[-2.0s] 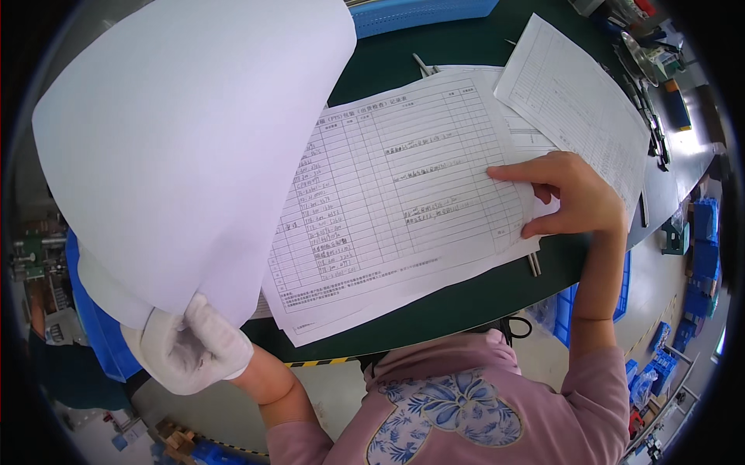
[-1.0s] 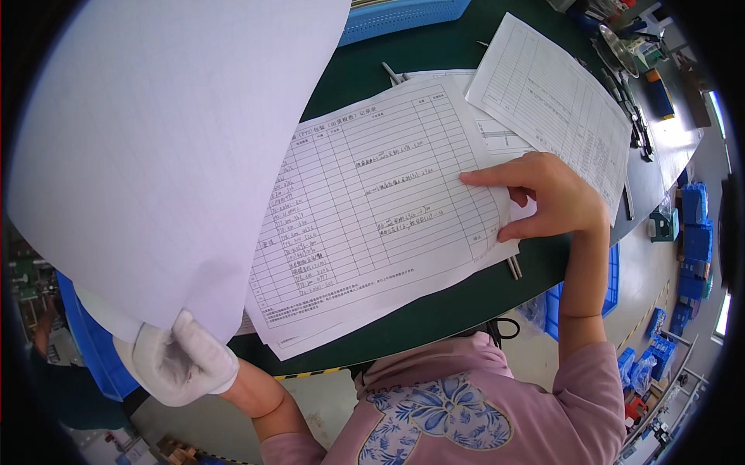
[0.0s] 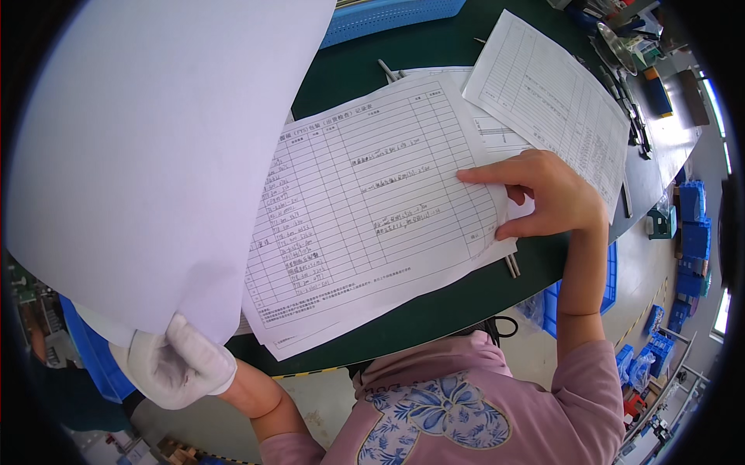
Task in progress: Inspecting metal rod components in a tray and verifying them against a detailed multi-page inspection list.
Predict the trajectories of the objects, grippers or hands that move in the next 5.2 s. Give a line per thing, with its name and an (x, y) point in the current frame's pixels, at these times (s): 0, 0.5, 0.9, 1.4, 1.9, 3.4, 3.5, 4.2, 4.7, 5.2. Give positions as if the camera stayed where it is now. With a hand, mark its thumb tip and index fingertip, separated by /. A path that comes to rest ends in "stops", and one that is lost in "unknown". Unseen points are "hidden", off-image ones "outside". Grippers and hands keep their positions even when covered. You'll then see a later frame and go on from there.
stapled stack of inspection forms: (320, 202) (319, 201) (323, 200) (323, 196) (327, 198) (319, 196) (318, 198) (308, 202) (310, 204) (304, 208)
left hand: (164, 318)/(149, 307) (156, 307)/(143, 300) (139, 310)/(128, 302) (234, 321)/(215, 280) (217, 274)/(197, 282) (181, 289)/(170, 309) (179, 292)/(169, 311) (165, 301)/(159, 315) (159, 300)/(161, 319) (173, 295)/(159, 310)
right hand: (507, 232)/(467, 179) (507, 233)/(466, 180) (508, 231)/(469, 179) (486, 207)/(468, 164) (504, 211)/(486, 142) (509, 246)/(467, 186) (509, 246)/(467, 187) (513, 242)/(471, 187) stops

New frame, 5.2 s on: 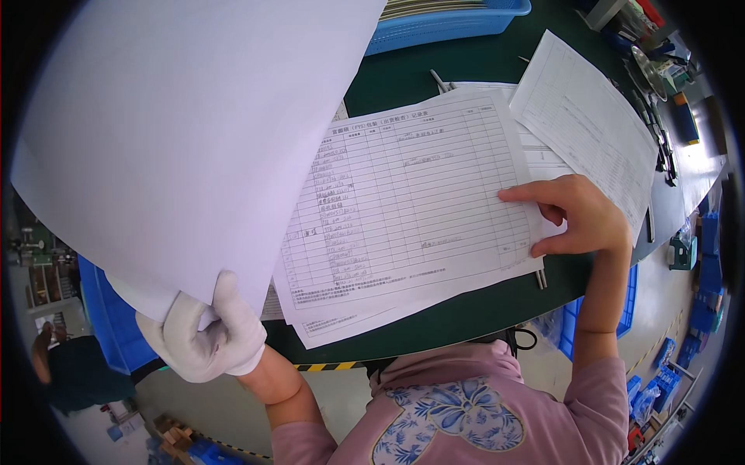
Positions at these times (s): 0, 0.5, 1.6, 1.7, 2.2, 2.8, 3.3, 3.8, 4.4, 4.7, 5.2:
stapled stack of inspection forms: (359, 200) (359, 202) (355, 203) (356, 203) (356, 205) (358, 203) (354, 206) (359, 206) (391, 185) (406, 179) (382, 189)
left hand: (219, 267)/(202, 280) (222, 269)/(206, 283) (231, 266)/(213, 281) (229, 266)/(213, 286) (232, 266)/(212, 283) (233, 261)/(214, 273) (232, 260)/(218, 275) (236, 266)/(219, 276) (278, 286)/(298, 259) (316, 271)/(308, 260) (261, 263)/(244, 275)
right hand: (542, 253)/(509, 198) (543, 252)/(509, 198) (545, 251)/(510, 197) (544, 250)/(510, 196) (544, 253)/(512, 197) (545, 253)/(512, 196) (546, 250)/(512, 197) (544, 243)/(513, 198) (531, 189)/(526, 163) (551, 172)/(542, 128) (524, 153)/(536, 162)

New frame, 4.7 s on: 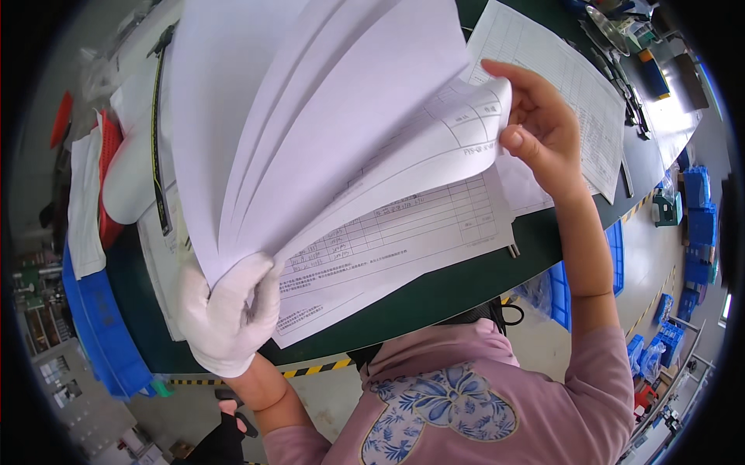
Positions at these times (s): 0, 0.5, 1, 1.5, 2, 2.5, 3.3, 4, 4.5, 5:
stapled stack of inspection forms: (343, 163) (325, 178) (326, 179) (327, 178) (324, 179) (317, 186) (315, 185) (374, 180) (388, 163) (427, 133)
left hand: (273, 269)/(260, 259) (216, 268)/(202, 281) (199, 279)/(191, 290) (192, 282)/(181, 295) (195, 283)/(185, 297) (196, 288)/(186, 298) (181, 289)/(171, 298) (333, 327)/(308, 312) (279, 233)/(255, 198) (279, 275)/(238, 254)
right hand: (503, 133)/(488, 90) (479, 122)/(493, 130) (477, 134)/(495, 135) (480, 132)/(491, 131) (481, 131)/(489, 133) (483, 126)/(490, 130) (483, 122)/(490, 125) (489, 99)/(477, 112) (470, 112)/(462, 100) (537, 78)/(524, 66)

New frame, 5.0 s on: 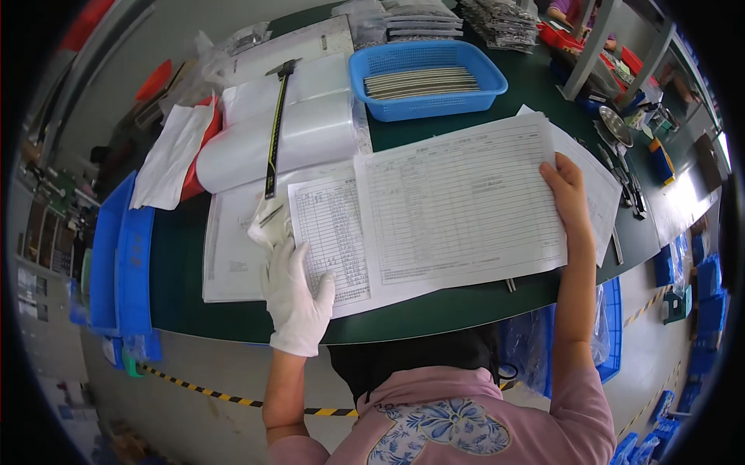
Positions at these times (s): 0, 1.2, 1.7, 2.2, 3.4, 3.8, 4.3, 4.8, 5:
stapled stack of inspection forms: (461, 203) (556, 152) (545, 171) (534, 172) stops
inspection forms with handwritten note on back: (332, 238) (399, 224) (392, 223) (388, 234) (393, 237) stops
left hand: (326, 276)/(304, 244) (354, 296)/(347, 280) (289, 266)/(284, 259) (278, 274)/(281, 269) (260, 281)/(265, 281) stops
right hand: (543, 165)/(537, 157) (619, 184)/(614, 182) (609, 187)/(619, 185) (488, 204)/(488, 195) (498, 292)/(475, 253) (498, 298)/(472, 253) (498, 294)/(472, 255) stops

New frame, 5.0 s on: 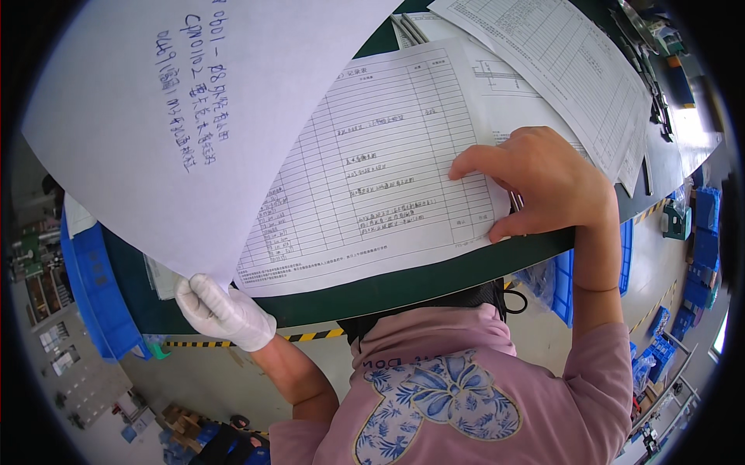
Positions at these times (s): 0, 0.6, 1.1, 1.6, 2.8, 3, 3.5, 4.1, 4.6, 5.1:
inspection forms with handwritten note on back: (339, 170) (339, 171) (337, 171) (327, 172) (328, 155) (328, 157) (331, 154) stops
right hand: (505, 227)/(466, 176) (504, 227)/(469, 177) (503, 229)/(467, 178) (507, 225)/(475, 173) (495, 150)/(487, 136) (493, 164)/(487, 146) (489, 163)/(487, 148) (490, 164)/(490, 153) stops

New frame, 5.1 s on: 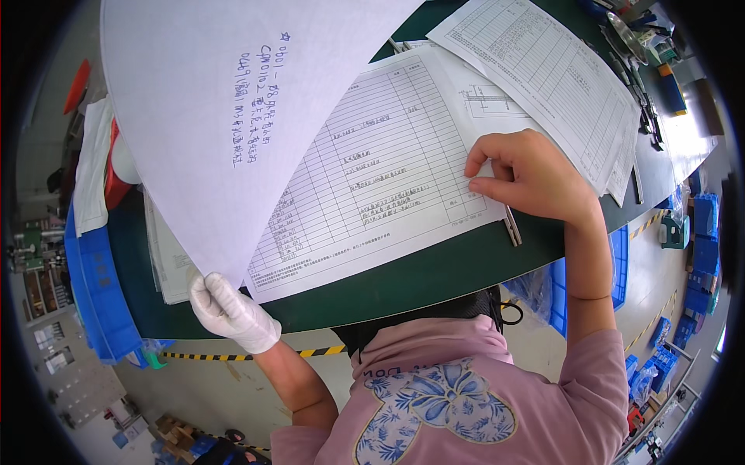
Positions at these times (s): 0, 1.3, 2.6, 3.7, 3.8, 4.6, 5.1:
inspection forms with handwritten note on back: (340, 171) (341, 172) (340, 175) (369, 171) (367, 170) (341, 164) (364, 160)
left hand: (209, 277)/(210, 269) (209, 277)/(209, 268) (211, 274)/(212, 266) (377, 297)/(320, 243) (400, 277)/(343, 227) (180, 273)/(187, 226) (233, 264)/(220, 244)
right hand: (481, 186)/(480, 173) (477, 179)/(480, 174) (475, 178)/(480, 174) (468, 146)/(467, 164) (461, 149)/(464, 166) (477, 164)/(507, 170) (513, 95)/(521, 104)

